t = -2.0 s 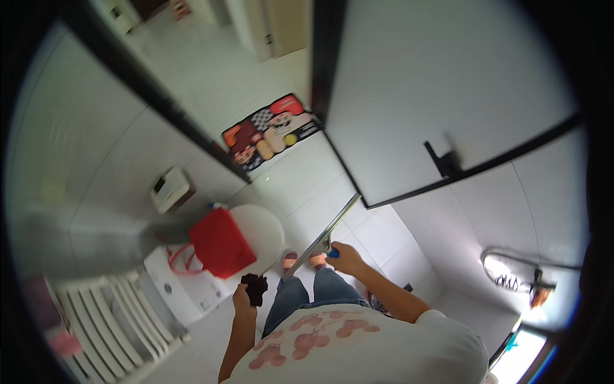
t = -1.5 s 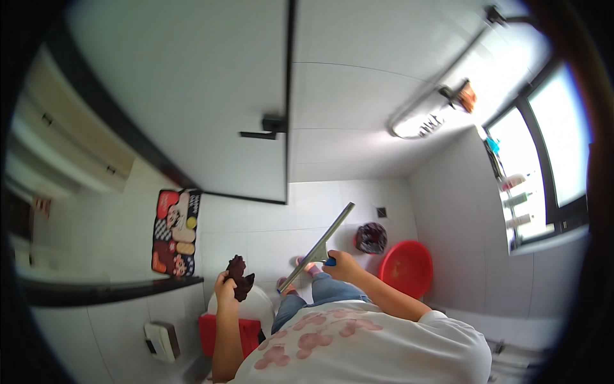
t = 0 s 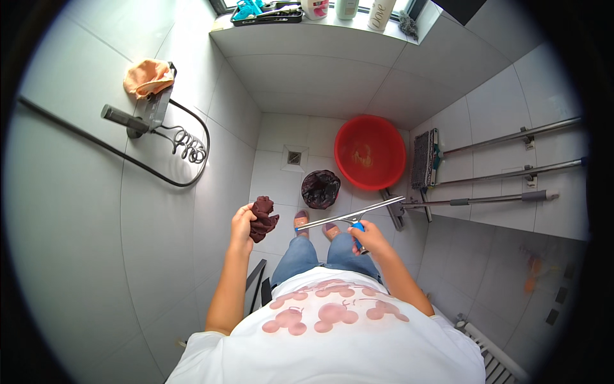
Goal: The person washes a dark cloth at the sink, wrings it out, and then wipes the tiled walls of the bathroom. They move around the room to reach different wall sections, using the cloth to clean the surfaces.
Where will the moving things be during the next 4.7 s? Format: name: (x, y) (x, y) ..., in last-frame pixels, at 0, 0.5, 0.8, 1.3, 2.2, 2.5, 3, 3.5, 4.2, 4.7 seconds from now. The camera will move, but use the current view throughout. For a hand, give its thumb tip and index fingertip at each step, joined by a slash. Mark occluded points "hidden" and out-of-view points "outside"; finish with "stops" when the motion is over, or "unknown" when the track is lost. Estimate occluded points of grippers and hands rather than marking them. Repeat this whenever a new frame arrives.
dark brown cloth: (263, 219) (289, 206) (307, 211) (320, 191) (378, 206) (386, 223) (400, 237) (417, 250) (413, 236) (400, 179)
blue-handled squeegee: (352, 217) (397, 225) (402, 238) (396, 240) (411, 321) (403, 343) (401, 344) (400, 356) (409, 335) (430, 258)
left hand: (254, 218)/(258, 204) (283, 202)/(289, 190) (302, 205)/(308, 196) (316, 184)/(327, 180) (380, 198)/(387, 198) (390, 216)/(397, 217) (404, 230)/(411, 229) (418, 245)/(424, 244) (418, 228)/(420, 228) (403, 161)/(405, 167)
right hand: (349, 230)/(353, 232) (392, 232)/(393, 236) (396, 243)/(397, 247) (387, 243)/(386, 248) (405, 320)/(401, 322) (399, 342)/(395, 341) (396, 346)/(392, 345) (396, 357)/(393, 356) (403, 336)/(400, 336) (422, 261)/(419, 265)

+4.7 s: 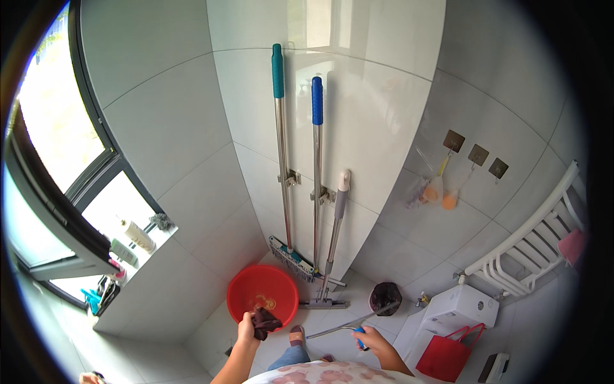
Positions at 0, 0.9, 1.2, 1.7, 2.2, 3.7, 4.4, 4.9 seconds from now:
dark brown cloth: (265, 323) (245, 258) (259, 260) (235, 328) (229, 343) (330, 341) outside outside
blue-handled squeegee: (355, 324) (333, 300) (338, 298) (313, 299) (297, 300) (372, 383) outside hidden
left hand: (252, 313)/(258, 313) (228, 255)/(245, 237) (234, 255)/(251, 245) (216, 321)/(226, 316) (209, 339)/(218, 332) (333, 324)/(341, 331) outside outside
right hand: (352, 335)/(356, 337) (335, 313)/(339, 313) (341, 310)/(345, 310) (322, 306)/(326, 306) (307, 306)/(310, 305) outside outside unknown

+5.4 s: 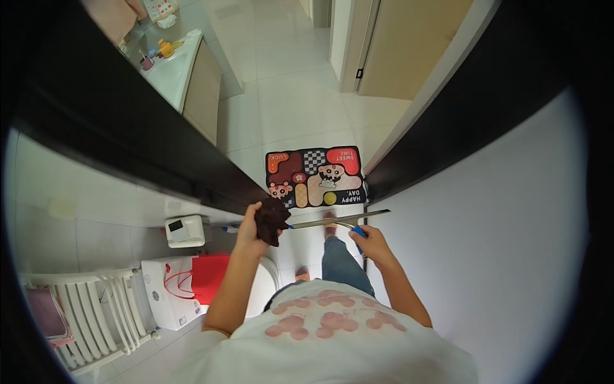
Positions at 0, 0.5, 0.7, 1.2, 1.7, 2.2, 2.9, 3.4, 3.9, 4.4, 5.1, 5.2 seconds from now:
dark brown cloth: (272, 220) (264, 156) (262, 142) (238, 105) (176, 108) (166, 97) (143, 118) (139, 102) (149, 112) (157, 98) stops
blue-handled squeegee: (345, 222) (341, 119) (330, 101) (262, 51) (181, 87) (159, 127) (148, 149) (147, 145) (153, 142) stops
left hand: (258, 203)/(272, 204) (250, 142)/(260, 145) (249, 128)/(258, 131) (223, 103)/(231, 100) (162, 117)/(167, 108) (155, 109)/(157, 103) (134, 129)/(137, 122) (130, 113)/(134, 105) (140, 119)/(145, 116) (148, 102)/(153, 101) stops
right hand: (350, 233)/(352, 234) (345, 142)/(348, 137) (340, 123)/(343, 119) (280, 65)/(282, 60) (197, 95)/(193, 95) (181, 135)/(177, 137) (177, 154)/(173, 156) (175, 148)/(173, 151) (169, 104)/(166, 106) (149, 85)/(143, 91) (156, 93)/(155, 97) (153, 91)/(151, 96)

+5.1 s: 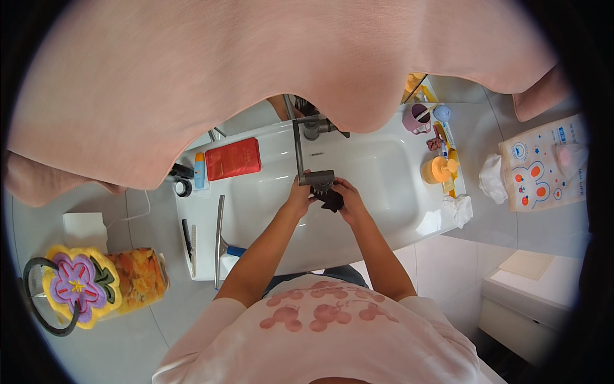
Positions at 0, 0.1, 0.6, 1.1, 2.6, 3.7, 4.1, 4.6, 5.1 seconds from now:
left hand: (311, 173)/(320, 175) (313, 171)/(323, 174) (317, 184)/(320, 182) (332, 190)/(330, 189) (337, 191)/(332, 197) (318, 168)/(321, 173) (335, 201)/(334, 196) (335, 200)/(326, 202) (338, 209)/(330, 209)
right hand: (333, 186)/(330, 178) (332, 185)/(328, 177) (357, 189)/(357, 175) (340, 188)/(331, 190) (330, 175)/(325, 176) (317, 175)/(313, 176) (317, 172)/(313, 178) (317, 167)/(317, 179) (315, 174)/(311, 178)

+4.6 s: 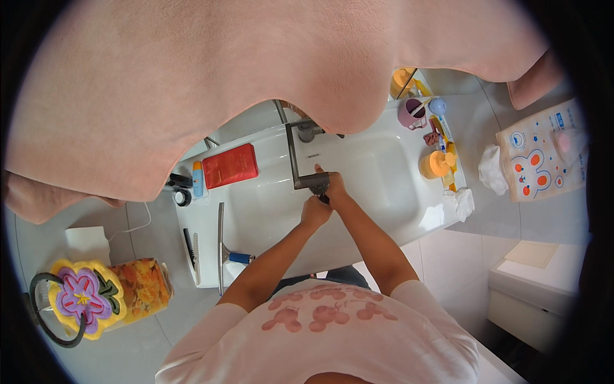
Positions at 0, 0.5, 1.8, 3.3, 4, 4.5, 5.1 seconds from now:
dark brown cloth: (322, 197) (325, 200) (284, 208) (317, 216) (309, 230) (283, 285) (255, 372)
left hand: (335, 200)/(326, 204) (337, 210)/(329, 210) (296, 218)/(287, 220) (321, 226)/(312, 209) (301, 244)/(290, 226) (265, 287)/(270, 286) (253, 378)/(253, 378)
right hand: (314, 169)/(315, 181) (312, 176)/(308, 180) (349, 144)/(341, 141) (313, 201)/(316, 200) (313, 221)/(303, 216) (277, 271)/(279, 274) (254, 371)/(250, 370)

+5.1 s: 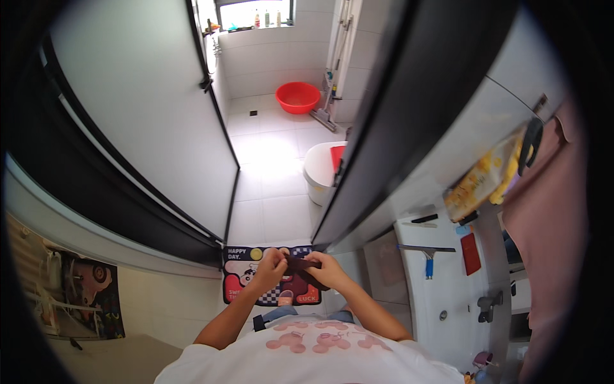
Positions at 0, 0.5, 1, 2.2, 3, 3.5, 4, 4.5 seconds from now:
dark brown cloth: (301, 268) (233, 235) (239, 139) (283, 68) (279, 46) (309, 30) (334, 20) (341, 23)
grey-handled sponge mop: (333, 86) (333, 86) (333, 86) (333, 86) (333, 86) (333, 86) (350, 88) (337, 100)
left hand: (285, 261)/(282, 260) (228, 237)/(226, 235) (234, 128)/(231, 129) (274, 65)/(274, 66) (274, 43)/(281, 44) (306, 25)/(312, 27) (340, 14)/(340, 14) (351, 17)/(351, 19)
right hand: (306, 268)/(303, 262) (239, 226)/(239, 223) (243, 140)/(243, 148) (287, 63)/(286, 65) (286, 39)/(283, 39) (322, 34)/(322, 33) (351, 26)/(356, 28) (342, 34)/(340, 34)

